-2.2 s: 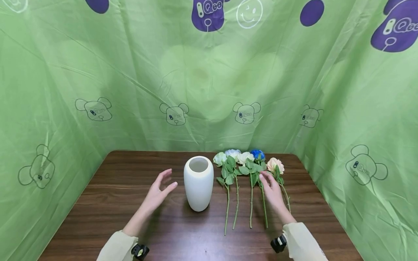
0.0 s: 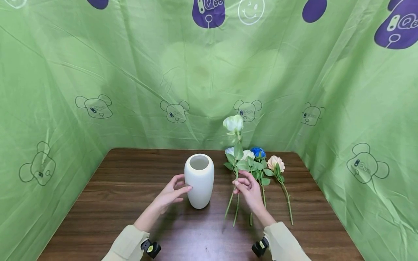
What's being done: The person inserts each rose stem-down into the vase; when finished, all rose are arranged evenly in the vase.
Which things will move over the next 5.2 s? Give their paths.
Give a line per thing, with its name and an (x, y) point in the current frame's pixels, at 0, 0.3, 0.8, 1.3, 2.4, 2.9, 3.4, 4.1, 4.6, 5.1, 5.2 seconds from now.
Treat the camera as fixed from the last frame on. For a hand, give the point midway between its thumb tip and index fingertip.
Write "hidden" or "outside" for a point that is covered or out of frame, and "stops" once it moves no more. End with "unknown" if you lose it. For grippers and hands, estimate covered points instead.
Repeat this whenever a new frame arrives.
pale green rose: (238, 147) (248, 140) (264, 132) (260, 115) (184, 119) (188, 137) stops
right hand: (237, 179) (241, 170) (246, 155) (238, 139) (203, 161) (205, 163) (225, 167) (238, 185) (241, 191) stops

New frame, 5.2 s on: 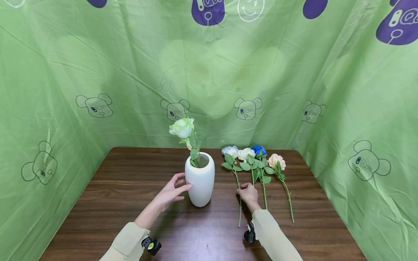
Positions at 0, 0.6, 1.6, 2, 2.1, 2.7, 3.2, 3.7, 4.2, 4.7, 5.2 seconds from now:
pale blue rose: (233, 165) (233, 167) (244, 154) (251, 140) (255, 136) (271, 115) (238, 100) (195, 108) (197, 113) (203, 135) (203, 135)
right hand: (240, 190) (241, 192) (244, 182) (244, 170) (246, 165) (249, 138) (224, 135) (205, 148) (204, 159) (209, 154) (234, 156)

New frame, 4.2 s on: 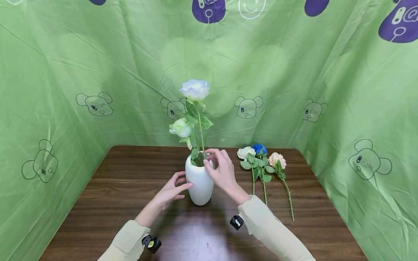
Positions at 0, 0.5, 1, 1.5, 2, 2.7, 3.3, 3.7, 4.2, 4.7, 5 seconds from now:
pale blue rose: (198, 112) (204, 133) stops
cream white rose: (250, 165) (250, 165) (250, 165) (250, 165) (250, 165) (250, 165) (252, 160) (250, 150) (250, 133) (264, 122) (267, 114)
right hand: (205, 157) (210, 152) (234, 155) (253, 170) (256, 183) (253, 185) (253, 179) (251, 174) (247, 162) (251, 143) (248, 133)

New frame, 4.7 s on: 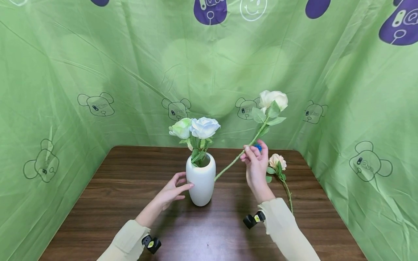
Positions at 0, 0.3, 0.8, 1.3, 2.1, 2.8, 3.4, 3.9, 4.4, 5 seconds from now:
cream white rose: (265, 123) (268, 114) (229, 99) (180, 119) (180, 152) (181, 155) stops
deep blue rose: (259, 148) (259, 148) (259, 148) (259, 148) (259, 148) (259, 148) (259, 148) (263, 167) (263, 165) (263, 153)
right hand: (251, 144) (249, 134) (220, 140) (201, 154) (207, 158) (244, 163) (265, 177) (266, 188) (261, 185) (258, 180)

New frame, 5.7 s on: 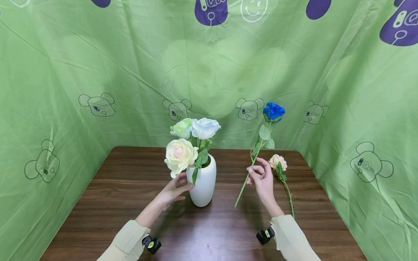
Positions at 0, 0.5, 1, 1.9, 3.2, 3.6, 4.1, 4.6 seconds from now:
deep blue rose: (265, 135) (265, 121) (269, 115) (204, 113) (185, 129) (184, 129) (182, 129) (190, 132)
right hand: (253, 165) (248, 150) (247, 135) (207, 151) (207, 141) (194, 140) (189, 147) (199, 150)

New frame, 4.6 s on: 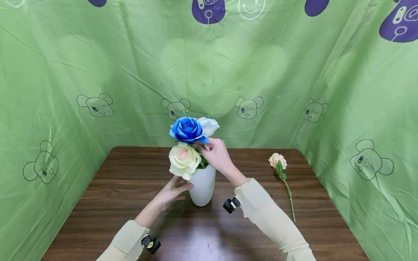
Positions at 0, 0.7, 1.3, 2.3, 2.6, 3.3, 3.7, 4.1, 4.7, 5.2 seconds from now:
peach rose: (281, 173) (281, 173) (281, 173) (281, 173) (282, 173) (278, 170) (272, 155) (265, 145) (253, 131) (258, 114)
right hand: (198, 150) (201, 150) (231, 156) (279, 179) (287, 184) (285, 186) (277, 176) (265, 170) (248, 157) (246, 135)

